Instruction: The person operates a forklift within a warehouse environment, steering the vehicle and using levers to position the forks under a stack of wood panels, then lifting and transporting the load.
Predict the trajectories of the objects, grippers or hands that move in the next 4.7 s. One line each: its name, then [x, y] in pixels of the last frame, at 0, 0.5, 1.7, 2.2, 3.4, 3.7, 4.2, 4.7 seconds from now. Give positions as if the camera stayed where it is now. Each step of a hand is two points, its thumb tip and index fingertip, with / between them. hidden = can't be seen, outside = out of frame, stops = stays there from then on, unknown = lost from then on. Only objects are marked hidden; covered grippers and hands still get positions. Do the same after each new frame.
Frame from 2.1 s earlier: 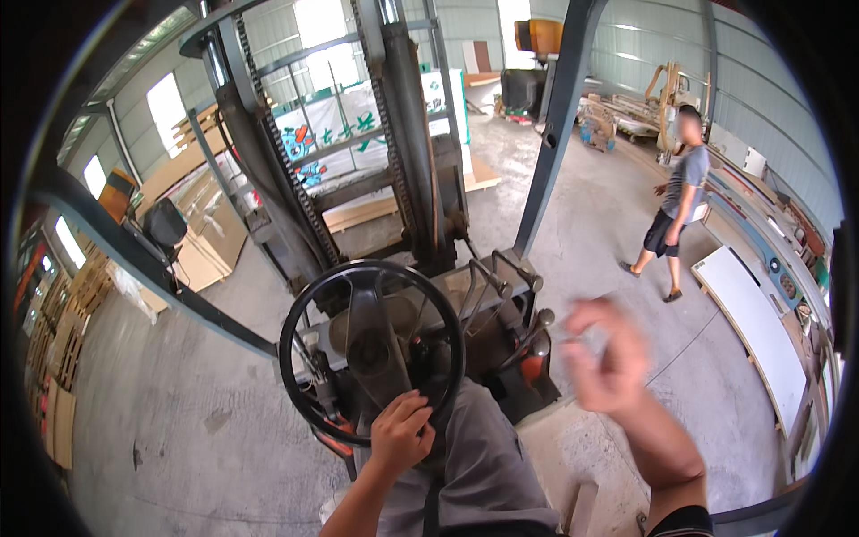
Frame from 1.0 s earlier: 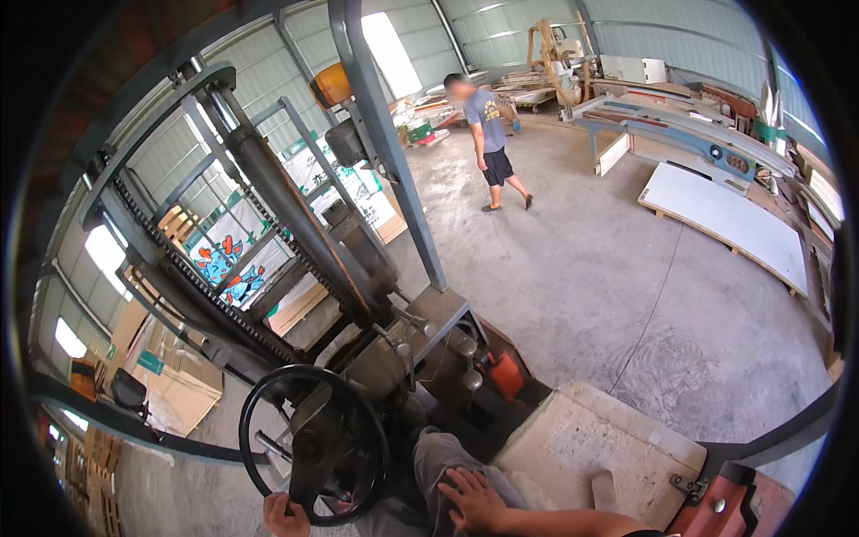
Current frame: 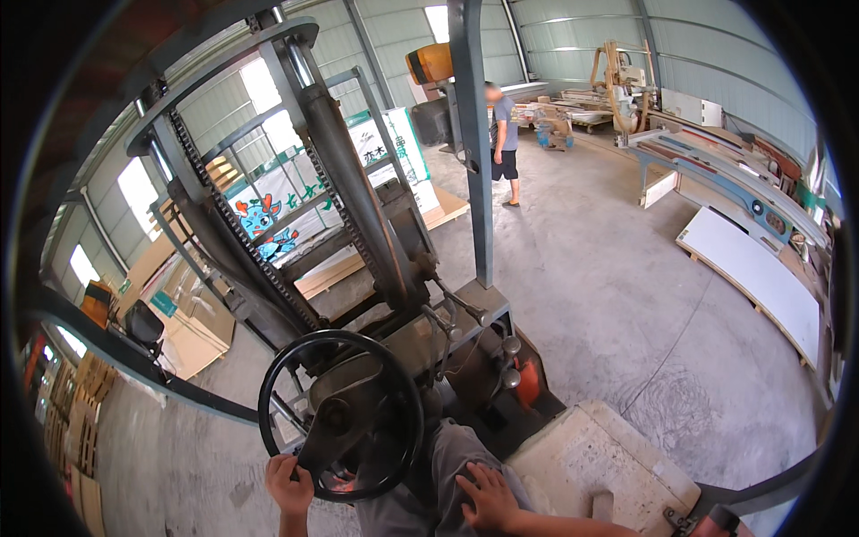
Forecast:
gear lever with round knob: [511, 379] [511, 379] [511, 379] [511, 379] [509, 374] [519, 394] [541, 428] [532, 431]
left hand: [296, 468]/[294, 461] [296, 466]/[294, 458] [296, 463]/[294, 454] [298, 461]/[295, 453] [299, 462]/[297, 454] [297, 461]/[296, 453] [291, 455]/[291, 451] [365, 468]/[366, 460]
right hand: [464, 507]/[459, 479] [468, 507]/[463, 478] [472, 503]/[465, 475] [473, 503]/[467, 476] [502, 381]/[505, 377] [526, 411]/[523, 406] [535, 441]/[536, 436] [526, 445]/[527, 441]

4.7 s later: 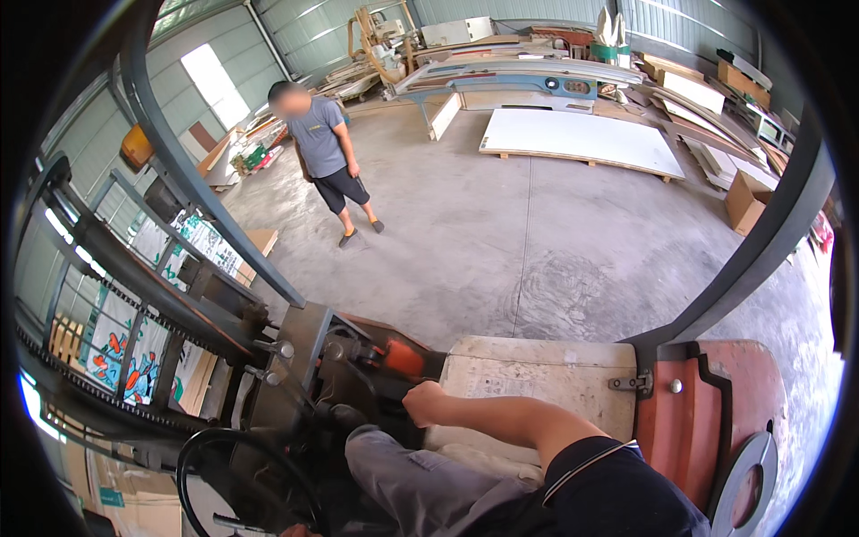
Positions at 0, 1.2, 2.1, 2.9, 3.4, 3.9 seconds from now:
black steering wheel: [252, 497] [252, 493] [232, 503] [241, 499] stops
forklift with gray frame: [275, 403] [285, 404] [259, 424] [274, 406] [281, 400] [265, 417]
gear lever with round knob: [419, 404] [443, 410] [443, 410] [443, 410] [426, 394] hidden
left hand: [307, 530]/[302, 523] [197, 518]/[184, 514] outside outside outside outside
right hand: [425, 418]/[424, 414] [527, 240]/[539, 206] [567, 188]/[572, 181] [475, 244]/[467, 217] [415, 410]/[413, 403] [339, 391]/[331, 363]

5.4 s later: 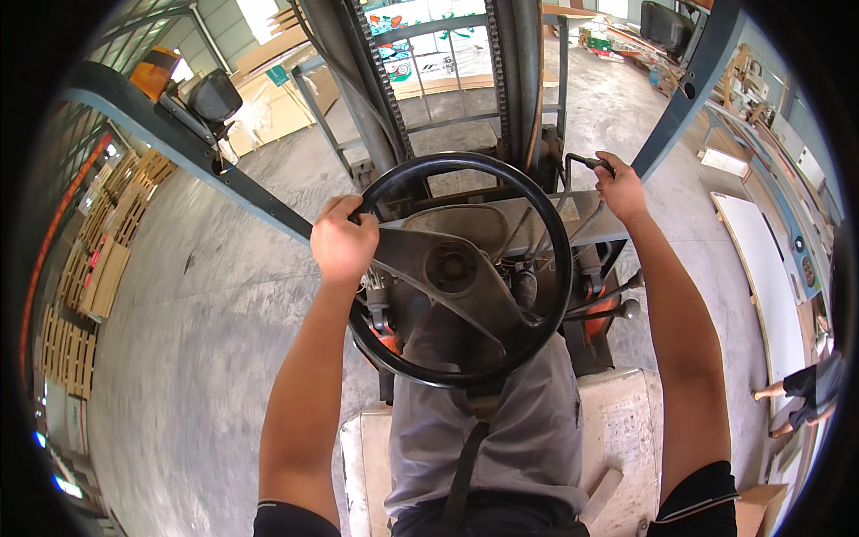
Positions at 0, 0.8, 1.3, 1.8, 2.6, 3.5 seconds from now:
black steering wheel: [456, 270] [427, 246] [410, 224] [409, 188] [431, 182] [412, 184]
forklift with gray frame: [476, 228] [429, 214] [411, 197] [416, 165] [473, 159] [472, 169]
metal lift lever: [591, 164] [582, 153] [564, 142] [574, 121] [574, 119] [559, 118]
left hand: [360, 215]/[360, 201] [379, 320]/[385, 312] [383, 132]/[388, 121] [358, 124]/[362, 117] [348, 135]/[355, 123] [349, 115]/[356, 107]
right hand: [596, 169]/[596, 155] [591, 161]/[590, 147] [571, 147]/[569, 134] [578, 121]/[579, 111] [572, 120]/[576, 112] [557, 122]/[558, 112]

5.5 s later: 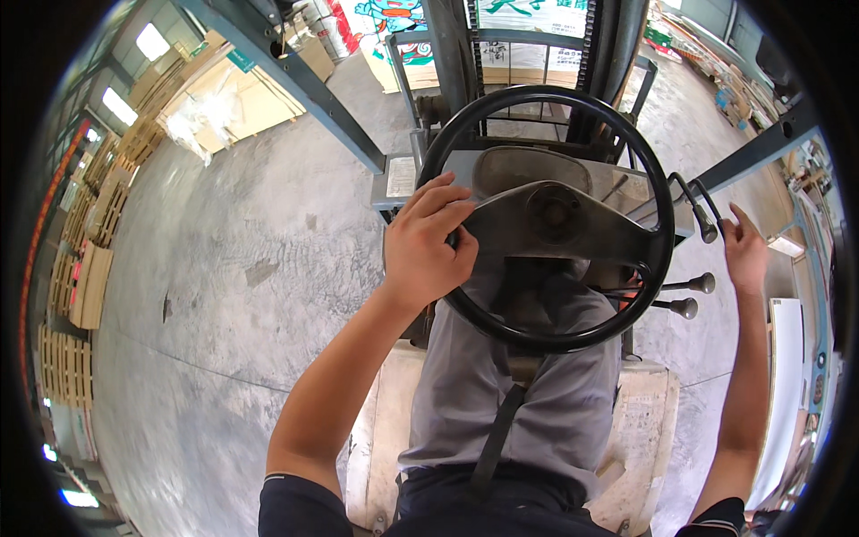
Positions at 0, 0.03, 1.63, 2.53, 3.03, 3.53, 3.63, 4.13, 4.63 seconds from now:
black steering wheel: [544, 219] [544, 219] [547, 207] [550, 221] [552, 229] [556, 240] [562, 237] [544, 210] [536, 142]
forklift with gray frame: [530, 185] [529, 185] [542, 178] [548, 172] [550, 174] [558, 169] [564, 168] [557, 149] [558, 124]
metal lift lever: [698, 212] [698, 212] [700, 205] [699, 206] [702, 207] [693, 183] [691, 182] [674, 166] [661, 130]
left hand: [456, 228]/[468, 208] [458, 233]/[470, 213] [677, 281]/[676, 268] [498, 104]/[502, 85] [652, 313]/[669, 308] [552, 347]/[570, 345] [553, 340]/[571, 338] [525, 298]/[539, 291] [531, 234]/[546, 230]
right hand: [727, 219]/[730, 204] [722, 217]/[726, 201] [704, 216]/[707, 201] [701, 219]/[705, 202] [704, 219]/[708, 203] [694, 198]/[694, 195] [691, 196]/[693, 190] [668, 178]/[672, 169] [659, 139]/[663, 131]

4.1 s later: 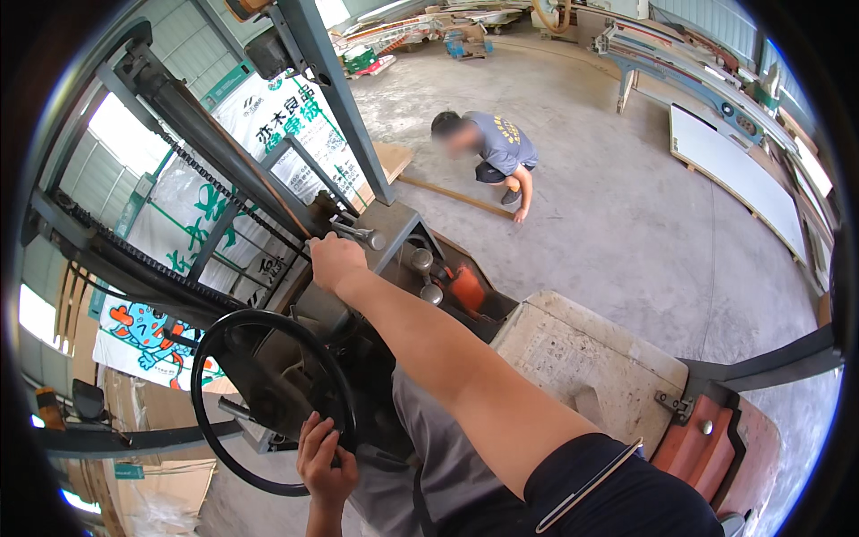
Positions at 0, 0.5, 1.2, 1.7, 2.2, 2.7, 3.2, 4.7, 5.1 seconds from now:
black steering wheel: [274, 403] [247, 371] [209, 341] [210, 335] [209, 334] stops
forklift with gray frame: [311, 322] [300, 307] [277, 304] [275, 307] [276, 293] stops
metal lift lever: [322, 250] [300, 240] [272, 223] [269, 216] [294, 242] [285, 247] [269, 234] stops
metal tilt lever: [360, 234] [360, 234] [360, 234] [360, 234] [360, 234] [360, 234] [262, 207] [292, 227] [293, 226]
wrapped stack of wood panels: [208, 235] [208, 235] [208, 235] [208, 235] [201, 227] [199, 227] [198, 226] [192, 226] [191, 221]
left hand: [335, 448]/[335, 436] [304, 412]/[304, 401] [256, 374]/[254, 362] [258, 368]/[256, 356] [252, 370]/[251, 358] [241, 374]/[242, 363] [240, 374]/[240, 365] [241, 372]/[240, 359] [239, 370]/[239, 358]
right hand: [324, 265]/[322, 254] [305, 249]/[305, 239] [276, 226]/[281, 220] [280, 221]/[289, 218] [300, 251]/[314, 249] [294, 261]/[301, 261] [294, 230]/[304, 232] [316, 243]/[328, 246] [315, 242]/[326, 245]

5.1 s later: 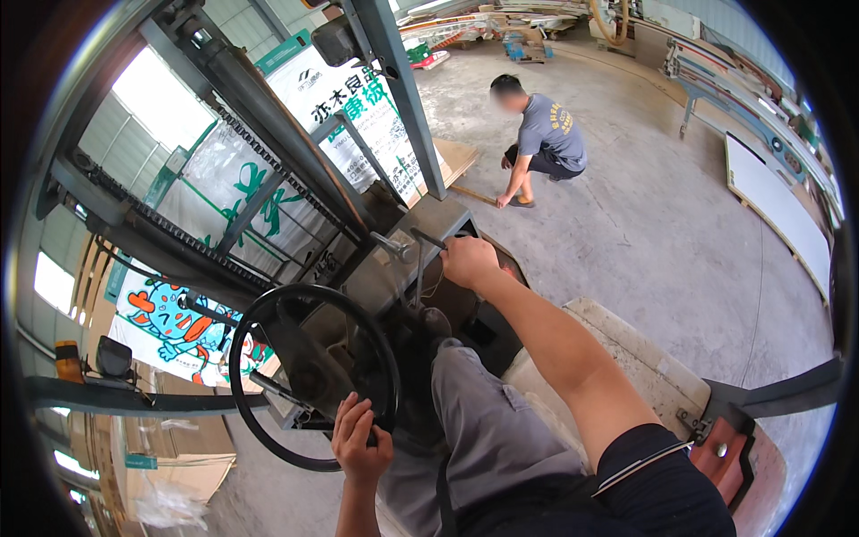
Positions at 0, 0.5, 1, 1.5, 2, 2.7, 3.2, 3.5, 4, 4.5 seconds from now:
metal lift lever: [392, 247] [392, 247] [392, 247] [392, 247] [388, 240] [371, 227] [360, 221] [356, 220] [355, 218] [385, 235]
metal tilt lever: [432, 240] [430, 237] [422, 228] [422, 227] [419, 218] stops
wrapped stack of wood panels: [248, 208] [246, 206] [253, 193] [272, 184] [258, 194] [257, 197] [268, 187] [268, 186] [267, 184] [244, 200]
left hand: [370, 428]/[370, 414] [367, 425]/[366, 411] [364, 426]/[364, 413] [357, 428]/[357, 414] [367, 429]/[365, 415] [368, 431]/[368, 417] [359, 434]/[358, 420] [356, 435]/[354, 421] [354, 436]/[352, 420] [367, 436]/[364, 419]
right hand: [444, 256]/[453, 257] [442, 252]/[452, 256] [430, 245]/[437, 246] [431, 251]/[430, 248] [397, 261]/[393, 241] [372, 236]/[368, 224] [363, 234]/[359, 224] [357, 233]/[354, 222] [355, 230]/[353, 221] [394, 256]/[393, 230]

